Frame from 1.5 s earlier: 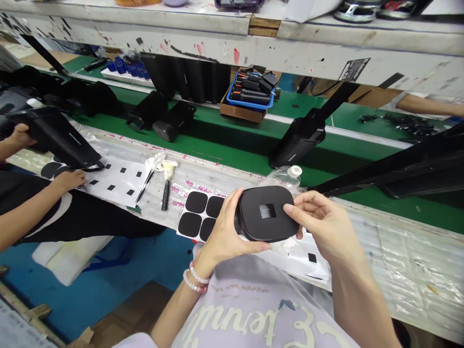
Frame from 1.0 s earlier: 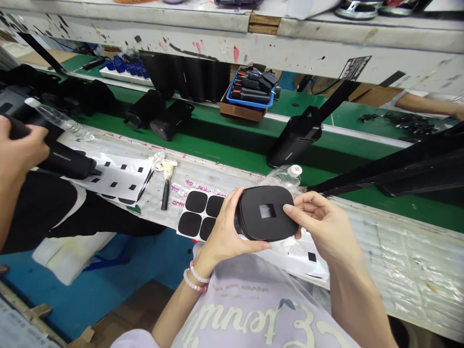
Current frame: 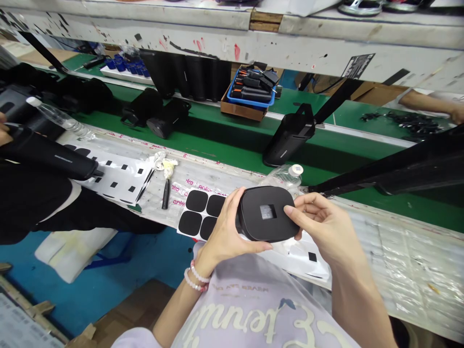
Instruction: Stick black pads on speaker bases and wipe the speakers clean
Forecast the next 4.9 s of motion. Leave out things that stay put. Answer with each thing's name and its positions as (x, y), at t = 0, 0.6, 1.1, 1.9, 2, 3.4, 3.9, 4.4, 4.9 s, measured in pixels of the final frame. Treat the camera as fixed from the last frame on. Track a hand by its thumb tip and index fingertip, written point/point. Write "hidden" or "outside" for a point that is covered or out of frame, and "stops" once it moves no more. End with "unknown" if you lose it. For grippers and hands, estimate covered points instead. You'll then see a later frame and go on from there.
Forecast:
black speaker with handle: (268, 214) (266, 214) (267, 214) (271, 217) (273, 218) (269, 216) (253, 212) (211, 225) (269, 233)
left hand: (273, 248)/(244, 186) (272, 248)/(246, 187) (272, 249)/(249, 190) (272, 225)/(258, 188) (273, 227)/(260, 189) (254, 212)/(255, 187) (244, 206)/(246, 187) (182, 223)/(163, 211) (184, 259)/(188, 224)
right hand: (283, 206)/(294, 209) (281, 205)/(292, 207) (280, 204)/(290, 207) (282, 204)/(292, 212) (282, 204)/(294, 214) (288, 211)/(279, 189) (273, 217)/(264, 199) (254, 211)/(244, 209) (364, 213)/(323, 200)

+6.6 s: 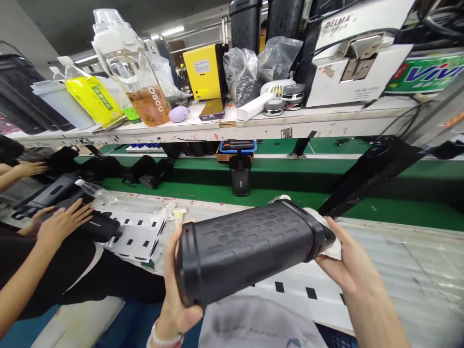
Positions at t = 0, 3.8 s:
black speaker with handle: (250, 248) (266, 234)
white wiping cloth: (326, 237) (343, 220)
right hand: (318, 218)/(315, 216) (333, 201)/(330, 211)

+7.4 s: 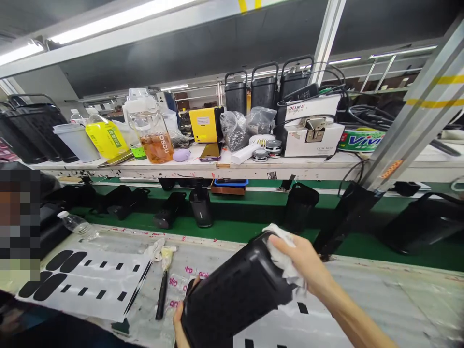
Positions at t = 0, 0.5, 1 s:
black speaker with handle: (236, 295) (245, 200) (255, 206)
white wiping cloth: (286, 259) (247, 207) (268, 221)
right hand: (265, 238)/(271, 249) (239, 196)/(240, 196) (265, 216)/(265, 216)

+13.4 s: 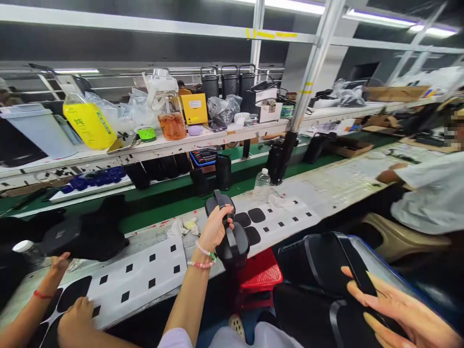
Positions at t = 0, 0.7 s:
pair of black speakers with handles: (228, 232) (209, 208)
pair of black speakers with handles: (326, 293) (257, 188)
left hand: (234, 204)/(229, 204) (203, 186)/(199, 192)
right hand: (355, 285)/(343, 268) (250, 173)/(246, 174)

